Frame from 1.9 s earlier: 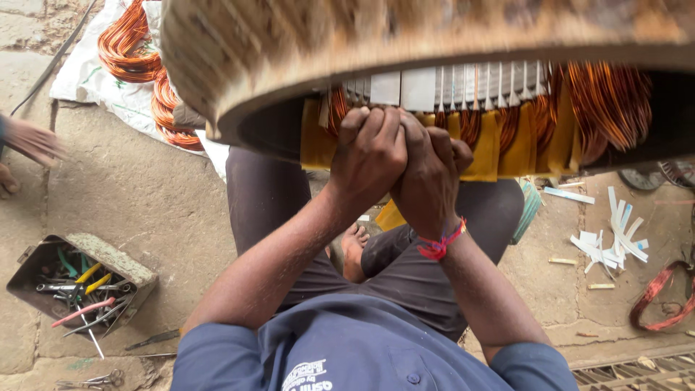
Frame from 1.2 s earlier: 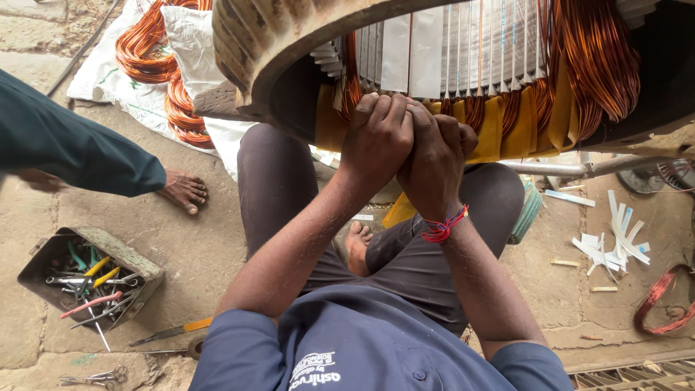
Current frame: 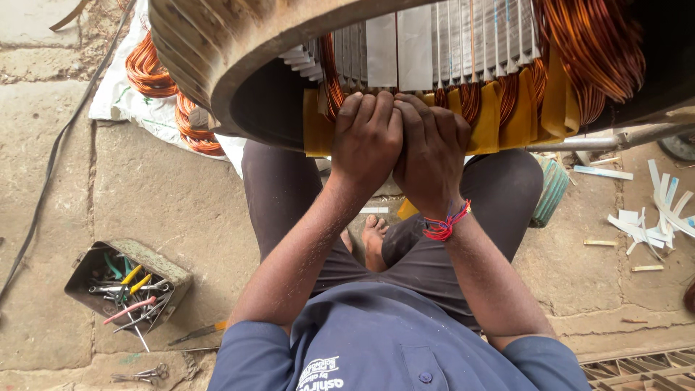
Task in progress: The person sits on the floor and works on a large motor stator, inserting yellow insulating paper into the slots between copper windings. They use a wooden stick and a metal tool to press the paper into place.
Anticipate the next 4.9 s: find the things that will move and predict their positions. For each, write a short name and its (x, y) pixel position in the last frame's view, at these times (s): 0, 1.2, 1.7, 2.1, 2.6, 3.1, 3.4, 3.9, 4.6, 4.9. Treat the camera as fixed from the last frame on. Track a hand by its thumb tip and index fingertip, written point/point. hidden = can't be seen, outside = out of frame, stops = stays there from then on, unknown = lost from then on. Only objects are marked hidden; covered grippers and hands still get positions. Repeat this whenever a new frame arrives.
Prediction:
white insulating paper strip: (381, 49) (381, 49) (381, 49) (381, 49) (381, 49) (385, 38) (373, 23) (369, 25) outside outside
copper wire coil: (335, 92) (334, 95) (334, 96) (334, 94) (337, 76) (387, 105) (375, 112) (371, 117) (328, 19) (323, 28)
left hand: (394, 121)/(392, 107) (391, 119)/(388, 107) (390, 121)/(388, 104) (390, 120)/(387, 103) (407, 102)/(402, 93) outside outside outside outside outside
right hand: (397, 131)/(398, 101) (387, 132)/(393, 101) (387, 126)/(391, 101) (385, 125)/(390, 100) (389, 129)/(399, 89) (410, 125)/(411, 81) (408, 124)/(411, 83) (407, 121)/(408, 85) (401, 128)/(409, 80) (397, 123)/(401, 79)

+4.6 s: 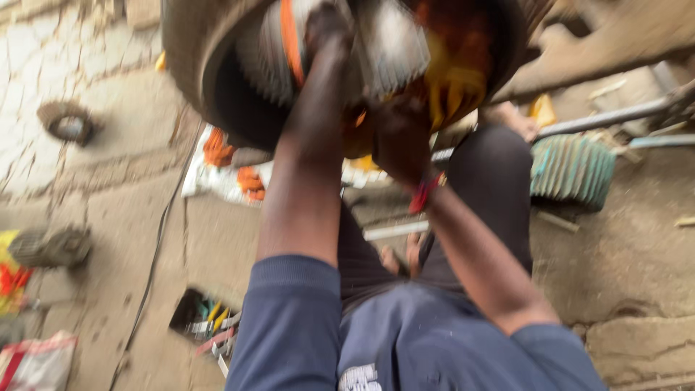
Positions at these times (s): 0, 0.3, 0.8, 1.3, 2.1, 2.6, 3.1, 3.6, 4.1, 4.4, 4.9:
white insulating paper strip: (350, 38) (349, 32) (344, 21) (342, 14) (356, 20) (358, 51) (352, 18) (347, 19) (357, 22) (345, 30) (350, 27)
copper wire coil: (298, 74) (299, 81) (302, 87) (300, 77) (298, 82) (304, 81) (301, 72) (307, 67) (311, 81) stops
left hand: (339, 28)/(331, 24) (345, 23)/(333, 32) (370, 41)/(345, 42) (354, 53)/(340, 37) (363, 51)/(336, 31) (351, 64)/(340, 54) (361, 59)/(343, 35) (366, 58)/(347, 50) (354, 61)/(352, 65) (352, 60)/(351, 68) (375, 52)/(355, 47)

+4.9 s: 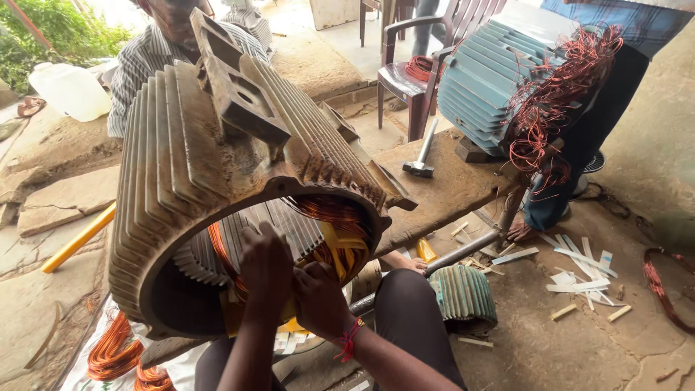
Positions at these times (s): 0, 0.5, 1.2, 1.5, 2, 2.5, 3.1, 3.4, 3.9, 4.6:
white insulating paper strip: (264, 220) (268, 265) stops
copper wire coil: (231, 272) (228, 267) (218, 299) (237, 313) (232, 318) (236, 317) (242, 315) (240, 313) (227, 307) (229, 313)
left hand: (282, 238)/(266, 236) (277, 294)/(273, 294) (266, 313)/(262, 309) outside outside outside outside outside (280, 317)/(270, 301) (273, 324)/(265, 318)
right hand: (292, 294)/(284, 273) (289, 294)/(282, 278) (275, 316)/(264, 300) (275, 320)/(260, 304) (263, 329)/(248, 307) (299, 344)/(294, 328) (284, 317)/(270, 301) (286, 313)/(271, 297) (277, 316)/(269, 298) (273, 329)/(262, 314)

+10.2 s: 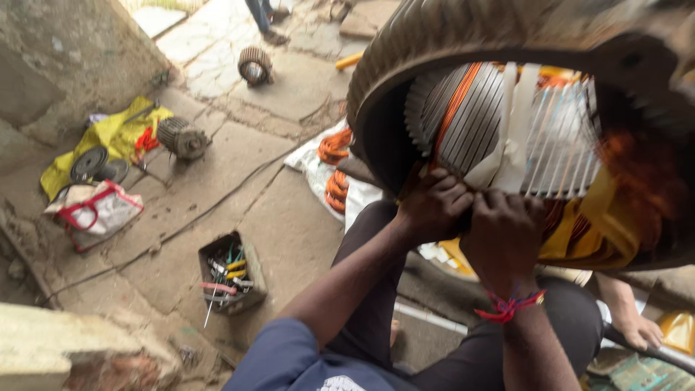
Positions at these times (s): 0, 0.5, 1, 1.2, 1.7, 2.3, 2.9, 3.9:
copper wire coil: (438, 154) (434, 160) (435, 160) (434, 157) (433, 161) (445, 160) (439, 153) (447, 167)
left hand: (469, 215)/(468, 202) (462, 213)/(462, 206) (464, 208)/(465, 199) (463, 204)/(467, 190) (463, 201)/(463, 193) (470, 208)/(468, 201) (463, 206)/(466, 194) (469, 208)/(469, 200)

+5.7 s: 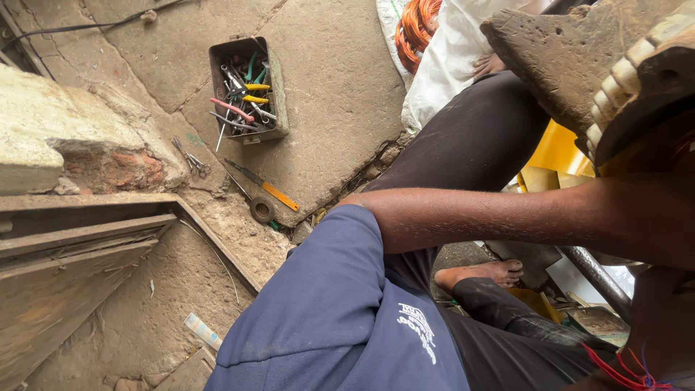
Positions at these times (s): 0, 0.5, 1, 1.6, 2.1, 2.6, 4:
copper wire coil: hidden hidden outside outside outside (688, 170) (679, 172)
left hand: (680, 235)/(676, 230) (685, 233)/(683, 226) outside outside outside (689, 247)/outside (675, 242)/(684, 229)

